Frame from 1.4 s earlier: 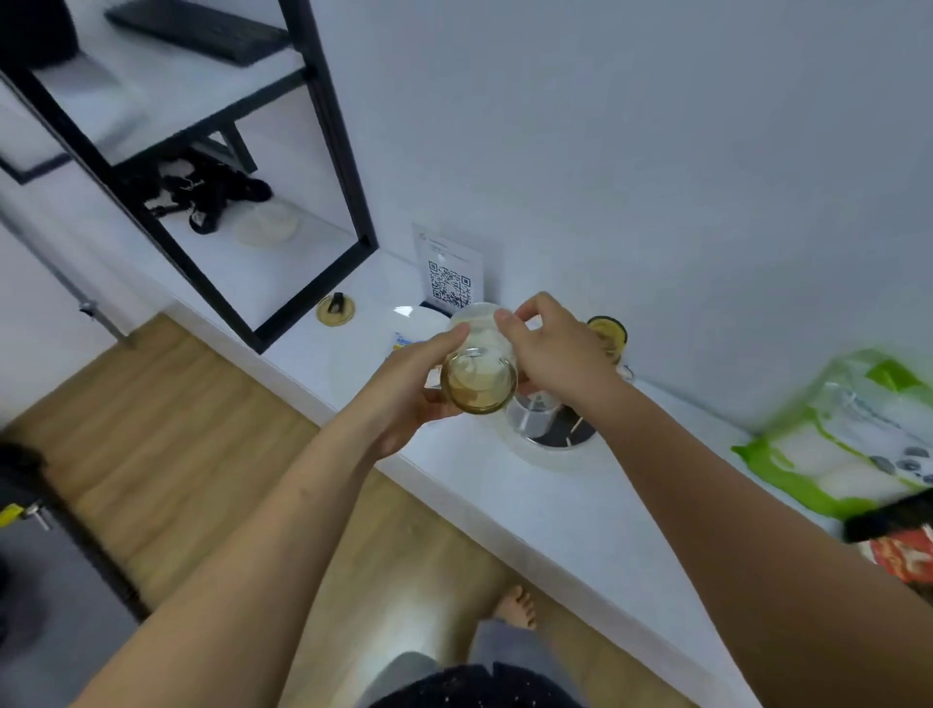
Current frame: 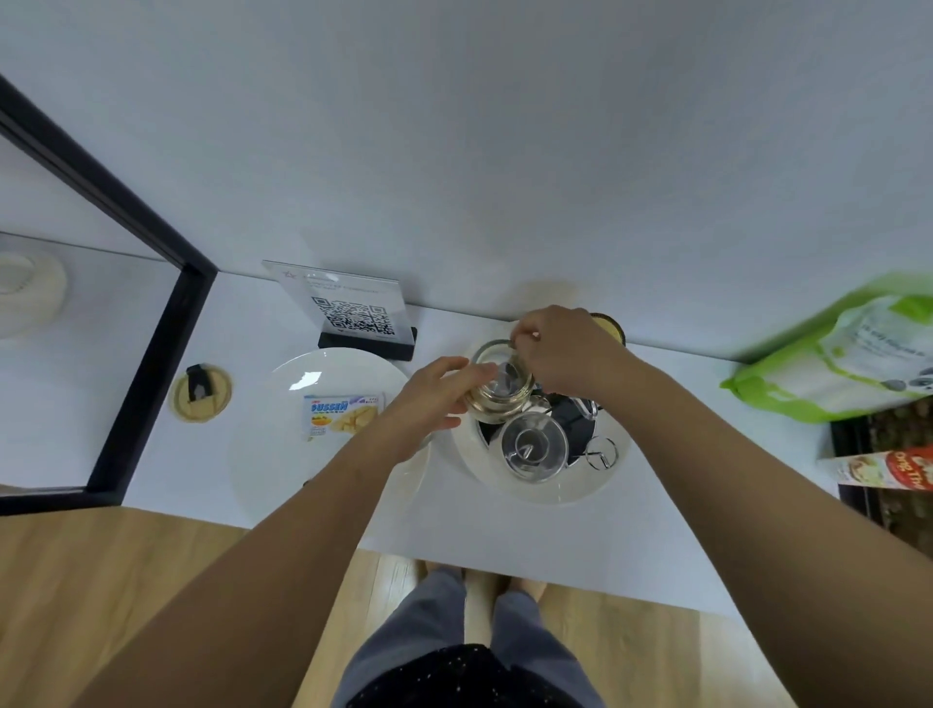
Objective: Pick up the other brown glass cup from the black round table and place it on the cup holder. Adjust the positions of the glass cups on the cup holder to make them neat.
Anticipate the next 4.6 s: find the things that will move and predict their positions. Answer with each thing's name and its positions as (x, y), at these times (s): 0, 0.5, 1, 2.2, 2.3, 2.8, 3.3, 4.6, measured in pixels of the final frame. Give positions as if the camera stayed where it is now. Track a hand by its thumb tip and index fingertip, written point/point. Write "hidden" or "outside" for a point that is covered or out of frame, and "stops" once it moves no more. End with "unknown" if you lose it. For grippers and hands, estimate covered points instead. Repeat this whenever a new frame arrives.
pale brown glass cup: (499, 380) (498, 393) (491, 388) (499, 392) (507, 390) (523, 377) stops
clear cup: (532, 445) (532, 445) (532, 445) (526, 447) (527, 450) (545, 456) (661, 474) (642, 477)
round metal cup holder: (547, 423) (547, 423) (547, 423) (557, 402) (558, 403) (575, 404) (575, 404) (565, 409)
left hand: (495, 366)/(481, 364) (490, 386)/(476, 389) (489, 374)/(472, 370) (491, 379)/(486, 362) (510, 401)/(508, 397) (508, 450)/(520, 419) (582, 433)/(602, 411) (568, 442)/(573, 423)
right hand: (520, 333)/(508, 345) (529, 373)/(524, 375) (523, 381)/(516, 382) (506, 480)/(523, 426) (508, 489)/(520, 422) (528, 497)/(539, 399) (604, 509)/(626, 409) (567, 501)/(600, 416)

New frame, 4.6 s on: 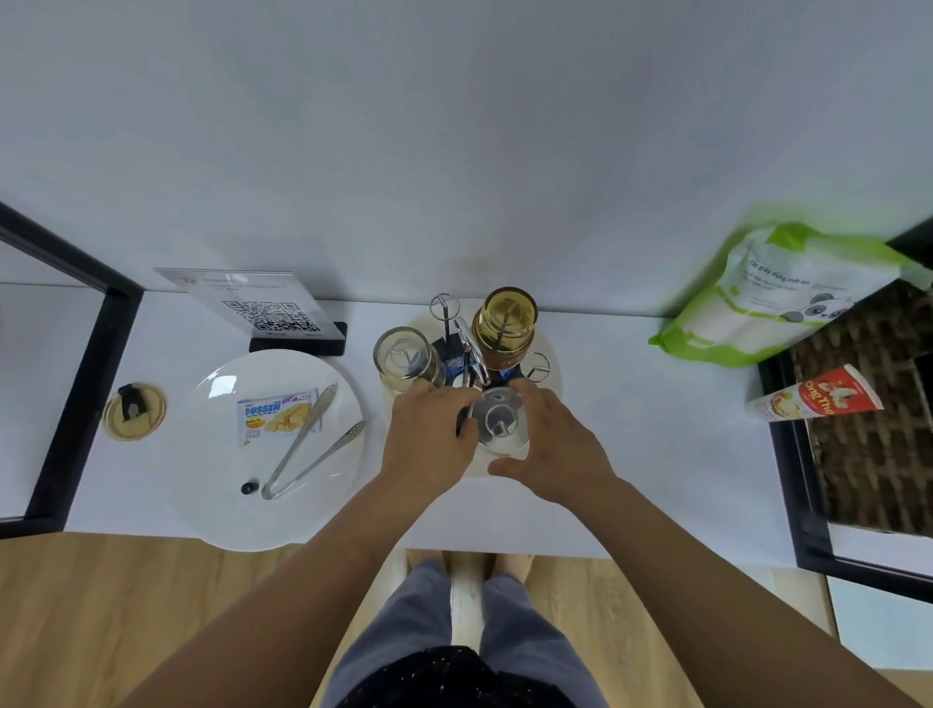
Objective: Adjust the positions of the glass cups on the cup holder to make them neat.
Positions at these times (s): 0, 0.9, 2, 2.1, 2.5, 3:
pale brown glass cup: (407, 359) (407, 359) (407, 359) (407, 359) (407, 359) (415, 332)
clear cup: (500, 420) (451, 409) stops
dark amber glass cup: (504, 326) (504, 326) (517, 341) stops
left hand: (476, 408)/(481, 390) (450, 410)/(441, 387) (421, 398)/(426, 385) (422, 397)/(426, 384) (428, 386)/(412, 354) (433, 351)/(399, 316)
right hand: (485, 466)/(512, 381) (555, 386)/(550, 353) (512, 359)/(533, 321) (512, 359)/(532, 320) (512, 356)/(534, 313) (512, 358)/(537, 313)

